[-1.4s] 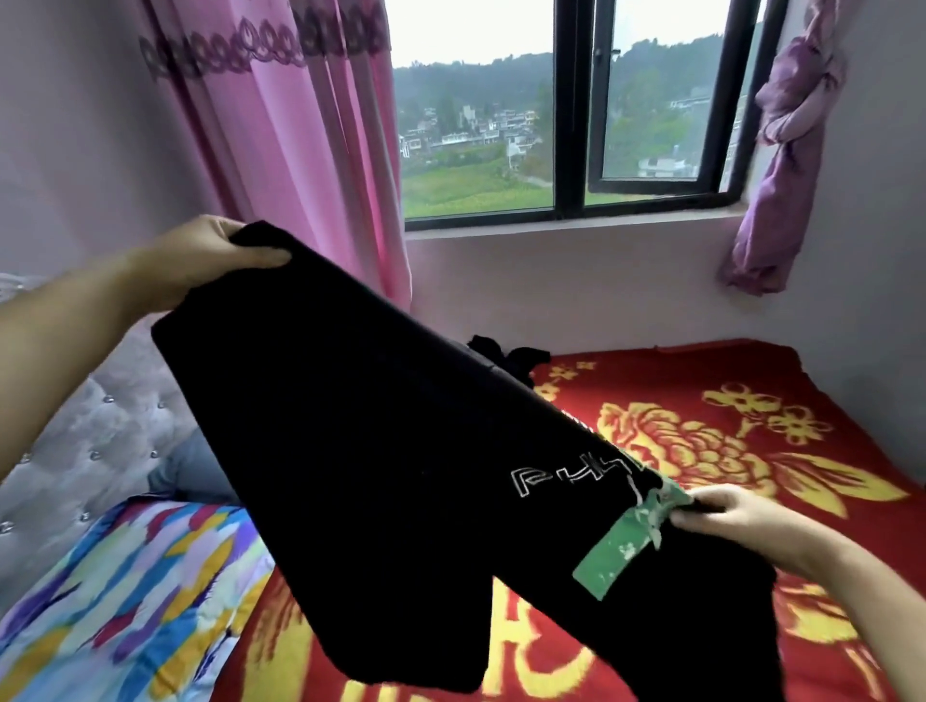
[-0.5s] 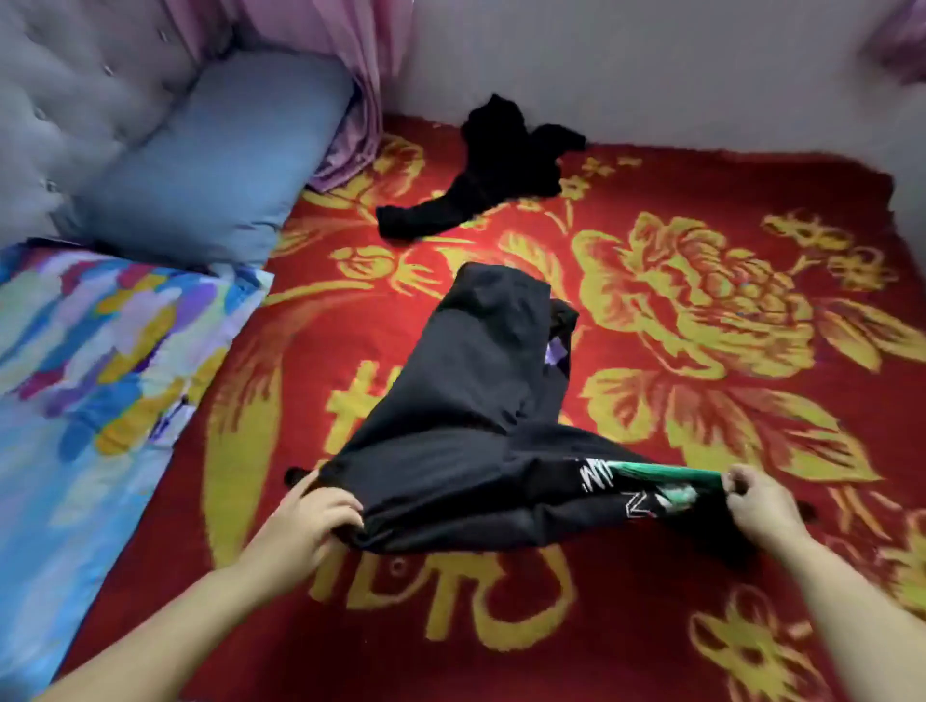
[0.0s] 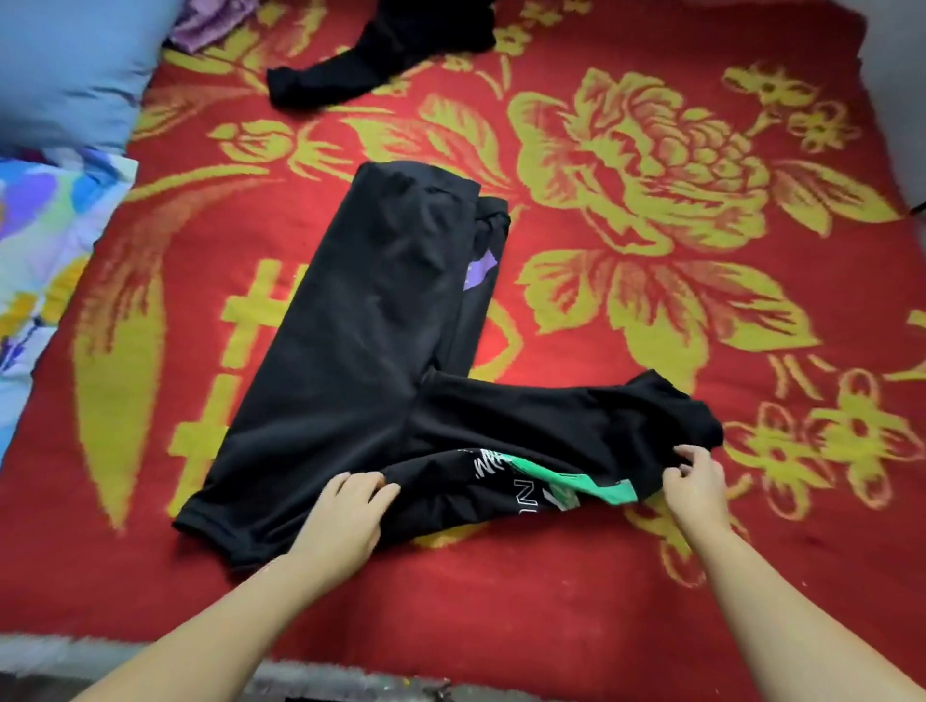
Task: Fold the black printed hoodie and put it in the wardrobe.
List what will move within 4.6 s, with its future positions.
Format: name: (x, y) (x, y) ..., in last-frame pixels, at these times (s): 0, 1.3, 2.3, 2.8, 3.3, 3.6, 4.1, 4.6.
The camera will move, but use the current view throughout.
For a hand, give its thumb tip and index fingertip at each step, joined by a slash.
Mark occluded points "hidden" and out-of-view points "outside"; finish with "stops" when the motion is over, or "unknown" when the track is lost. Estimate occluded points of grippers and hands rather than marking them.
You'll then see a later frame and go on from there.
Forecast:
black printed hoodie: (398, 384) (372, 353) (370, 354) (360, 418) (383, 407) (384, 410) (371, 434) (375, 430)
left hand: (367, 523)/(389, 492) (376, 438)/(393, 422) (215, 513)/(237, 517) (257, 490)/(274, 493) (331, 500)/(332, 456) (305, 573)/(325, 497) (248, 540)/(306, 537) (293, 348)/(286, 347)
right hand: (675, 475)/(672, 457) (432, 205)/(461, 186) (386, 558)/(351, 522) (424, 534)/(398, 517) (403, 504)/(415, 467) (393, 593)/(391, 511) (434, 565)/(386, 524) (456, 362)/(473, 338)

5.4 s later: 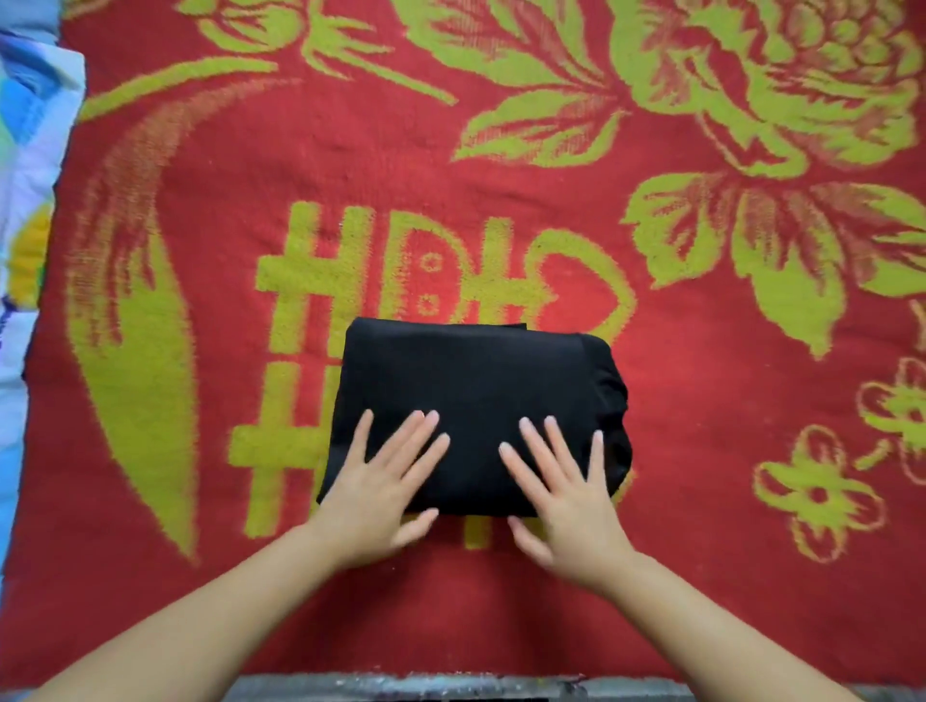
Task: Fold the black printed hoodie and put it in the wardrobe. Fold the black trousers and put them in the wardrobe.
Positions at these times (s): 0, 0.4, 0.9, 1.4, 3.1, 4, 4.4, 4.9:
black printed hoodie: (477, 412) (474, 385) (361, 543) outside outside outside hidden hidden
left hand: (425, 504)/(436, 427) (386, 445)/(439, 383) (257, 627)/(310, 515) outside outside outside outside unknown
right hand: (518, 515)/(508, 436) (547, 454)/(502, 390) (488, 510)/(392, 477) outside outside outside outside outside

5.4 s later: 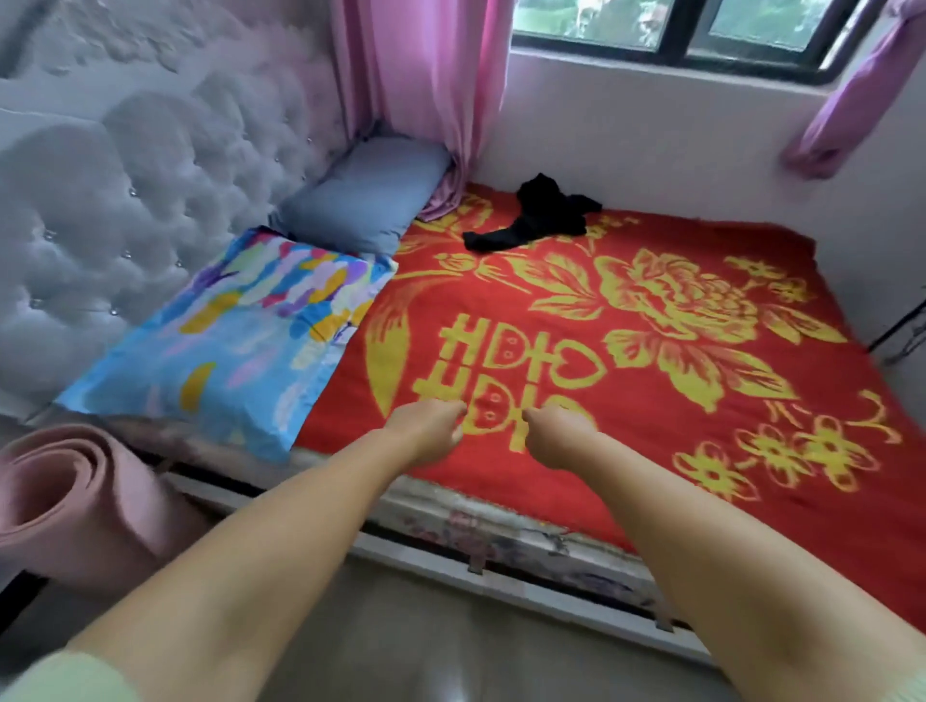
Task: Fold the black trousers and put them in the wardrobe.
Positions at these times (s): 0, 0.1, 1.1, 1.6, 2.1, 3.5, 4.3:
plain black knit garment (trousers): (541, 214) (541, 214) (541, 214) (541, 214) (538, 228) (520, 257) (585, 302)
left hand: (462, 418)/(467, 403) (475, 406)/(482, 393) (493, 247)/(497, 247) (493, 281)/(490, 274) (490, 291)/(487, 283) (532, 267)/(524, 274) (619, 177)/(614, 195)
right hand: (540, 425)/(529, 412) (555, 417)/(544, 405) (568, 252)/(563, 255) (523, 256)/(518, 261) (502, 252)/(498, 248) (545, 176)/(550, 172) (698, 243)/(689, 265)

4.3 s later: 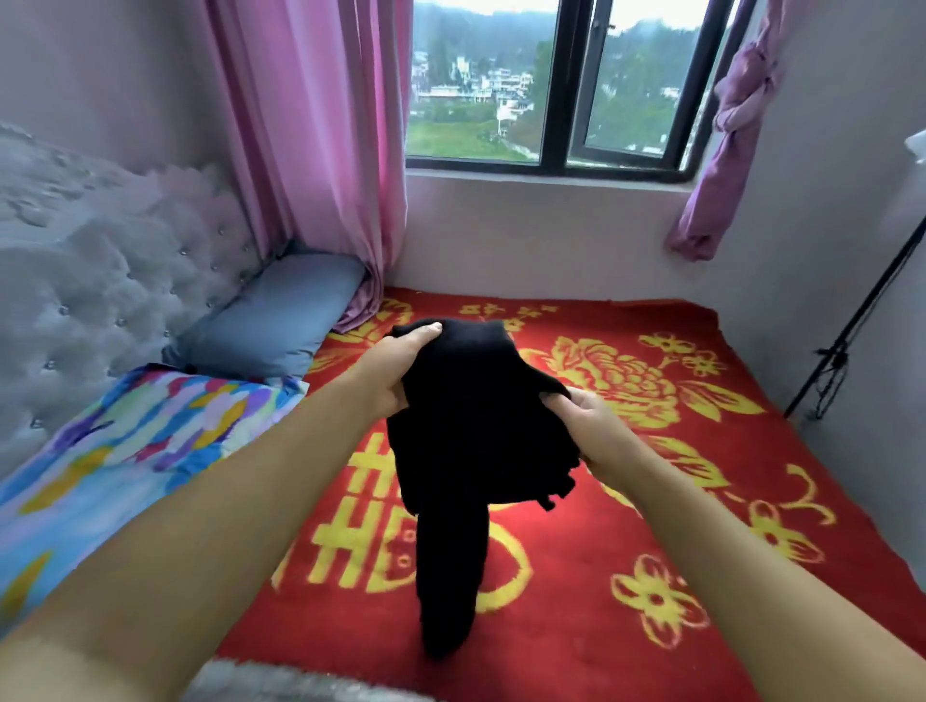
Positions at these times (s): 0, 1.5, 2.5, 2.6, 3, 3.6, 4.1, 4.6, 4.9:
plain black knit garment (trousers): (466, 434) (497, 428) (540, 364) (537, 359) (512, 380) (492, 348) (456, 357) (487, 288) (499, 294)
left hand: (445, 327)/(449, 341) (424, 292)/(439, 290) (455, 256)/(458, 268) (456, 234)/(451, 251) (496, 237)/(508, 243) (503, 234)/(506, 213) (518, 202)/(515, 197) (520, 121)/(513, 117) (552, 117)/(543, 112)
right hand: (534, 393)/(530, 419) (494, 303)/(498, 307) (587, 234)/(580, 242) (610, 267)/(616, 286) (536, 217)/(537, 245) (511, 227)/(480, 203) (519, 371)/(504, 363) (576, 291)/(581, 255) (578, 355)/(574, 344)

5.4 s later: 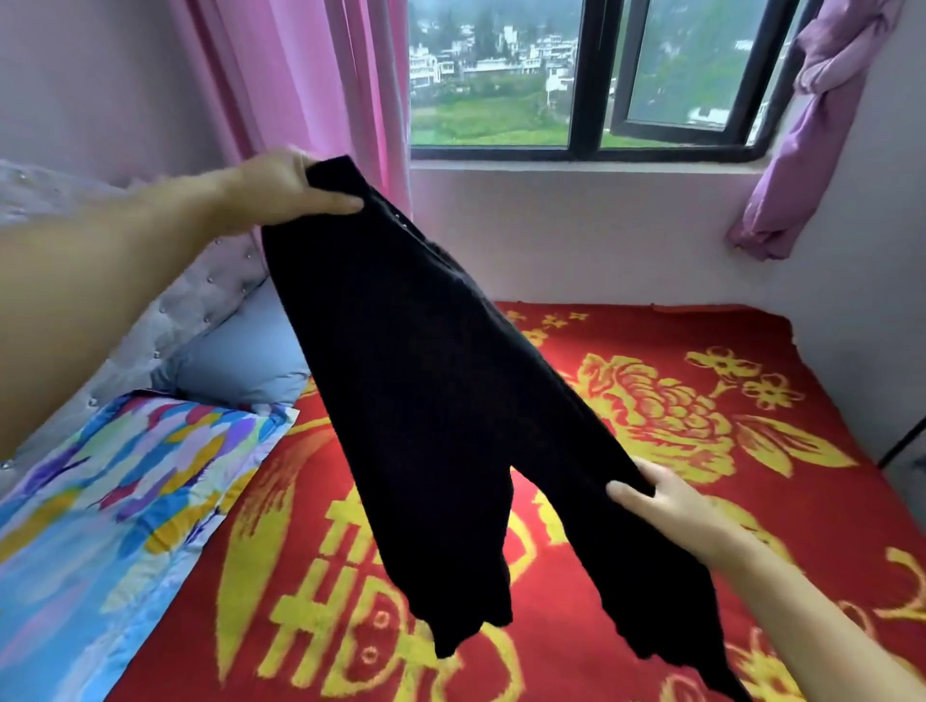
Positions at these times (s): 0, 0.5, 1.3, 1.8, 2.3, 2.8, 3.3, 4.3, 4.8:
plain black knit garment (trousers): (441, 398) (410, 320) (422, 539) (433, 528) (428, 533) (434, 543) (430, 533) (422, 519) (412, 562)
left hand: (361, 211)/(353, 212) (334, 241)/(329, 237) (398, 656)/(433, 605) (442, 606)/(462, 565) (448, 654)/(463, 593) (450, 655)/(478, 594) (442, 620)/(469, 574) (351, 590)/(356, 582) (356, 622)/(369, 634)
right hand: (590, 489)/(581, 472) (606, 388)/(594, 385) (611, 627)/(631, 627) (666, 534)/(668, 529) (578, 519)/(585, 527) (654, 593)/(662, 606) (591, 493)/(601, 493) (445, 616)/(414, 575) (475, 631)/(444, 624)

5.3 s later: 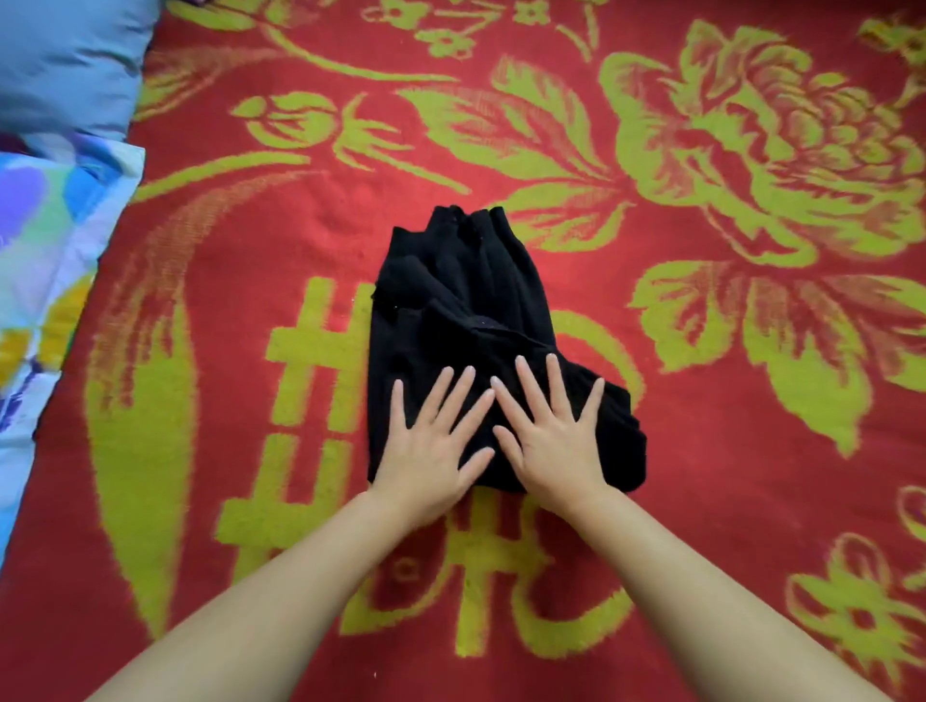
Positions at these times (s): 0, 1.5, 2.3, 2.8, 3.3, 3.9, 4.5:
plain black knit garment (trousers): (477, 355) (482, 396) (471, 373) (469, 375) (470, 347) (408, 418) hidden
left hand: (486, 447)/(480, 392) (395, 355)/(406, 352) (377, 351)/(357, 316) (406, 378)/(398, 340) (396, 447)/(424, 359) (256, 544)/(312, 423) unknown
right hand: (496, 428)/(496, 386) (569, 352)/(541, 332) (535, 344)/(540, 306) (523, 368)/(525, 329) (521, 405)/(495, 333) (496, 441)/(457, 353) unknown

